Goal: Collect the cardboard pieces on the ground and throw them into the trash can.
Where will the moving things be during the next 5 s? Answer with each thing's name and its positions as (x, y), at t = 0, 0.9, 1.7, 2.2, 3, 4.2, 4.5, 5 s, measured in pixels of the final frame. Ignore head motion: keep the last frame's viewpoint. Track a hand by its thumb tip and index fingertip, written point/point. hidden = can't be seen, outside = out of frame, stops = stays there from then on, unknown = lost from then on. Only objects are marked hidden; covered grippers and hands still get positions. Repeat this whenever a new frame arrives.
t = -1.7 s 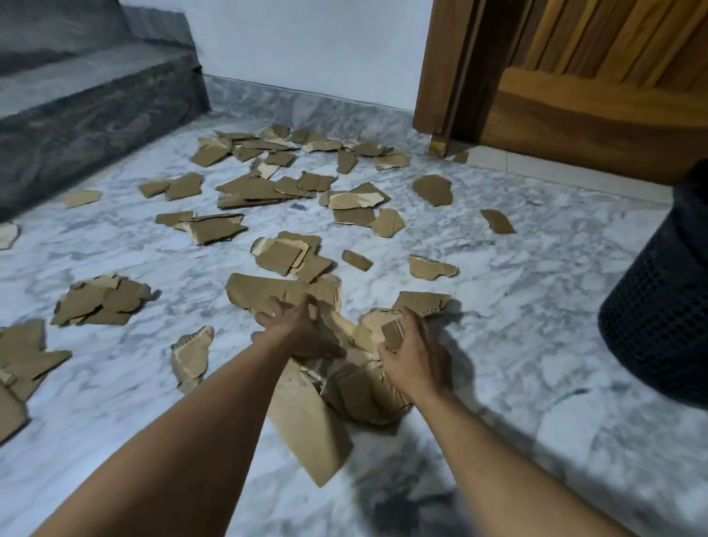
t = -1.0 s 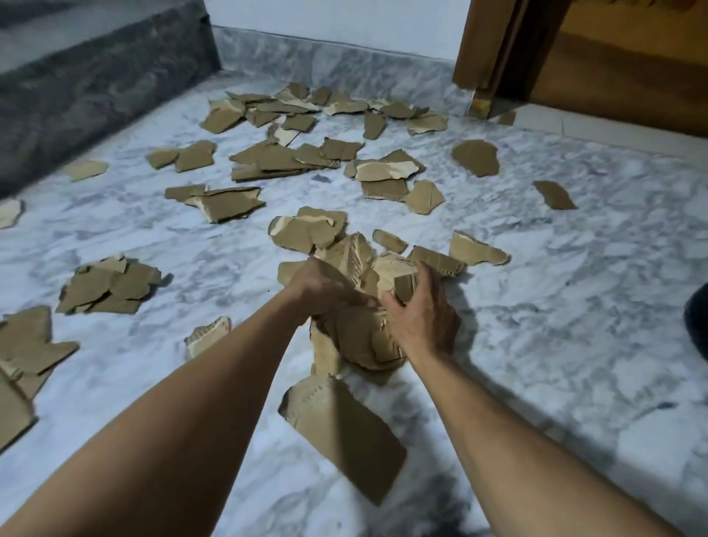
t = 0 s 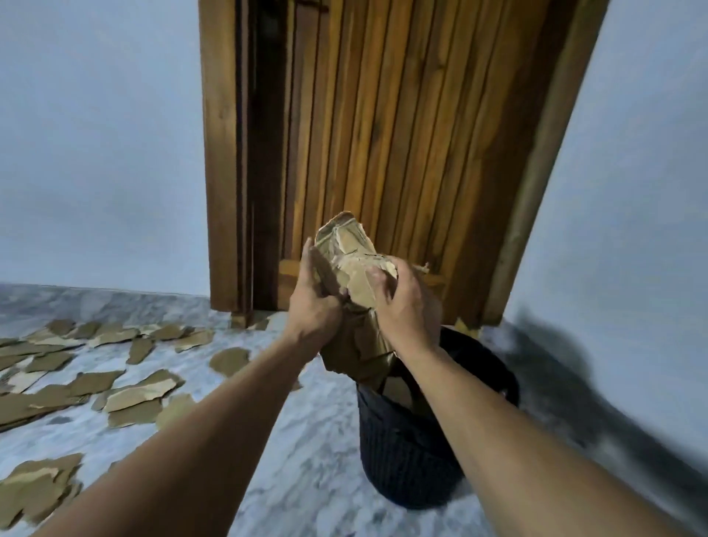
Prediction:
bunch of brown cardboard scraps: (354, 299) (387, 395) stops
left hand: (351, 295)/(314, 236) (314, 381)/(315, 360) outside outside outside outside outside outside
right hand: (376, 267)/(385, 262) (390, 361)/(398, 341) outside outside outside outside outside/(38, 520) outside/(70, 525)

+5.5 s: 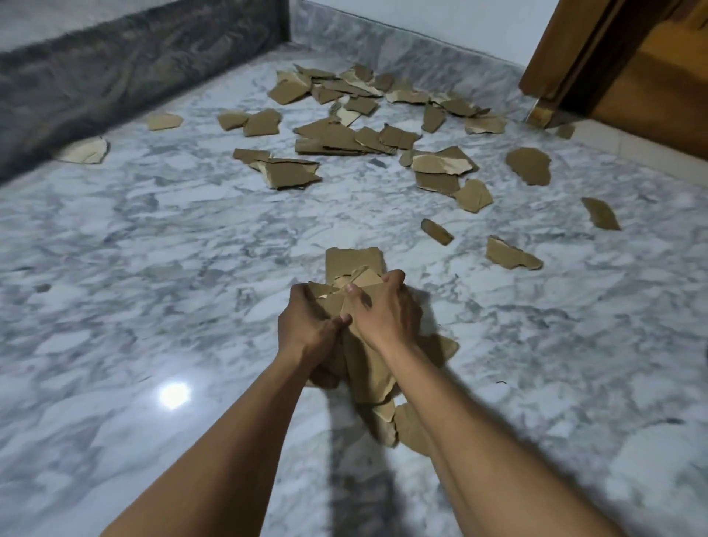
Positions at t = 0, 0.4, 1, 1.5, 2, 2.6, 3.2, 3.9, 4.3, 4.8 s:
bunch of cardboard scraps with a long flat piece: (354, 321) (352, 332) (646, 228) outside outside outside hidden hidden hidden hidden
bunch of cardboard scraps with a corrugated edge: hidden hidden hidden hidden hidden hidden (439, 263) (489, 175) (475, 170) (479, 169)
left hand: (350, 312)/(317, 297) (351, 314)/(319, 280) (674, 190)/(664, 117) outside outside (388, 377)/(367, 322) (430, 274)/(411, 233) (482, 223)/(463, 178) (486, 215)/(445, 181) (475, 186)/(456, 163)
right hand: (351, 284)/(384, 284) (361, 292)/(383, 276) outside outside outside (408, 440)/(461, 396) (445, 289)/(474, 263) (537, 209)/(575, 185) (512, 159)/(527, 143) (494, 224)/(492, 181)

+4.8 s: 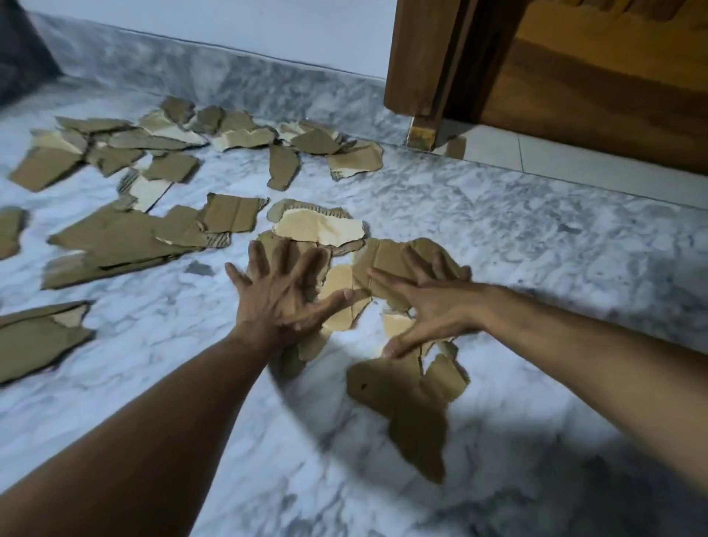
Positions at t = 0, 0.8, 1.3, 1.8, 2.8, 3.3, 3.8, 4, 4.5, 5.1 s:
black mesh trash can with liner: outside outside outside outside outside outside outside outside (580, 244) (616, 253)
bunch of cardboard scraps with a corrugated edge: (343, 271) (308, 255) (302, 259) (303, 278) outside (616, 203) stops
left hand: (347, 290)/(319, 244) (313, 292)/(278, 263) (285, 274)/(228, 238) (276, 263)/(220, 245) unknown
right hand: (385, 355)/(373, 268) (294, 216)/(337, 181) (263, 225)/(286, 193) (269, 246)/(294, 239) unknown

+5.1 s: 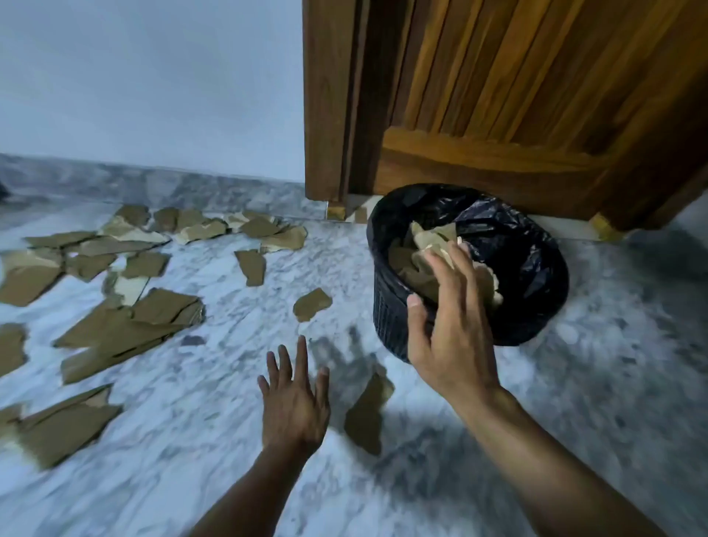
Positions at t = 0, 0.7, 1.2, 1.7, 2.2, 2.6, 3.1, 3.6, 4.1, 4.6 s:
bunch of brown cardboard strips: (131, 330) (131, 330) (161, 296) (202, 265) (200, 267) (206, 265) (228, 280) (223, 296) (216, 317) (232, 277)
left hand: (323, 367)/(296, 338) (235, 357)/(199, 314) (252, 296)/(220, 268) (259, 272)/(235, 263) (256, 269)/(229, 252) (245, 260)/(211, 235) (192, 241)/(149, 236) (224, 287)/(161, 266) (205, 294)/(195, 283) (219, 252)/(210, 239)
right hand: (419, 293)/(430, 251) (271, 344)/(312, 307) (289, 282)/(311, 275) (340, 230)/(360, 218) (322, 237)/(336, 234) (251, 230)/(272, 211) (253, 225)/(272, 217) (212, 246)/(230, 237) (206, 275)/(214, 275) (224, 219)/(249, 230)

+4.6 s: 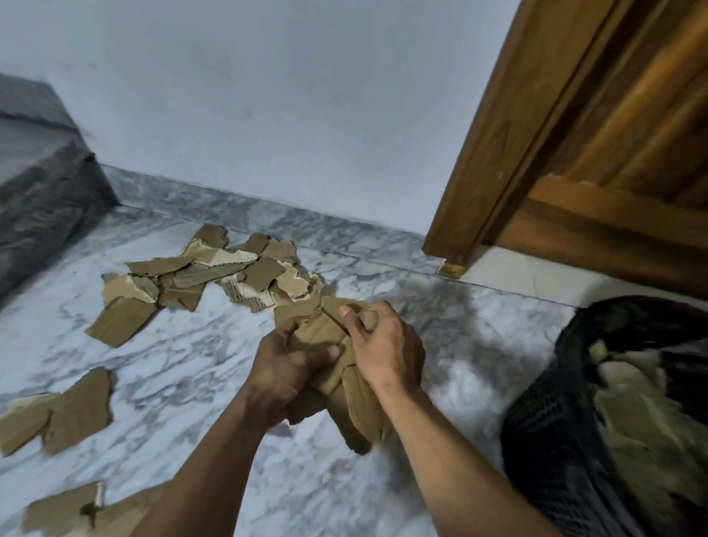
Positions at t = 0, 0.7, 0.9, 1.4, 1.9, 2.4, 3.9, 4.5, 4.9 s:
bunch of brown cardboard strips: (337, 365) (695, 421) (665, 458) stops
bunch of cream and brown cardboard scraps: (260, 279) (260, 279) (260, 279) (260, 279) (260, 279) (239, 289) (224, 385) (392, 322) outside
left hand: (338, 357)/(327, 330) outside/(705, 333) (649, 393)/(639, 357) (245, 455)/(194, 414) (182, 387)/(117, 350) (212, 286)/(187, 264) (187, 381)/(173, 379) (394, 330)/(360, 299) outside
right hand: (347, 305)/(369, 313) outside outside (363, 419)/(405, 365) (288, 339)/(329, 299) (255, 263)/(283, 247) (225, 356)/(246, 341) (432, 289)/(478, 221) outside

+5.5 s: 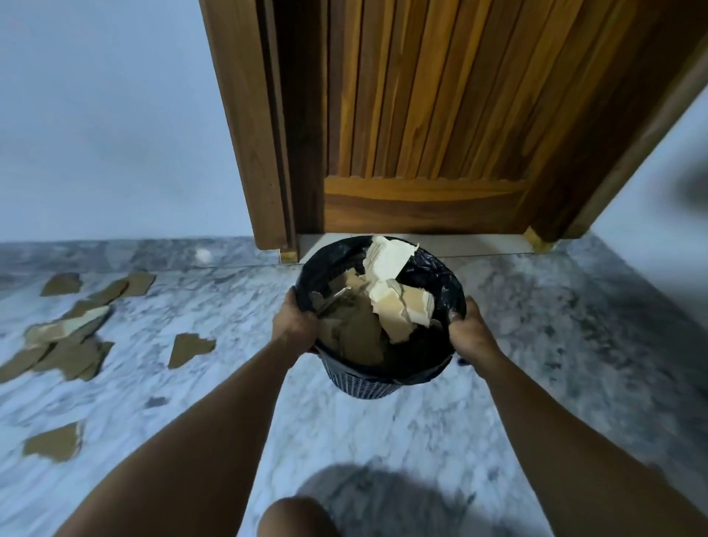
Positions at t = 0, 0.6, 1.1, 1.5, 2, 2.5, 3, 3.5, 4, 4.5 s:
black mesh trash can with liner: (378, 317) (276, 332) (307, 316) (307, 316) (307, 316) hidden hidden hidden hidden hidden
small bunch of torn cardboard scraps: (69, 338) (69, 338) (69, 338) (69, 338) (69, 338) (58, 337) outside outside outside outside
left hand: (305, 316)/(308, 291) (164, 356)/(145, 314) (84, 380)/(66, 357) outside (67, 416)/(18, 408) (85, 352)/(49, 340) outside outside outside outside
right hand: (449, 316)/(468, 293) (331, 334)/(348, 286) (199, 322)/(221, 275) (61, 394)/(71, 345) (137, 357)/(176, 333) (71, 307)/(106, 284) outside outside outside outside

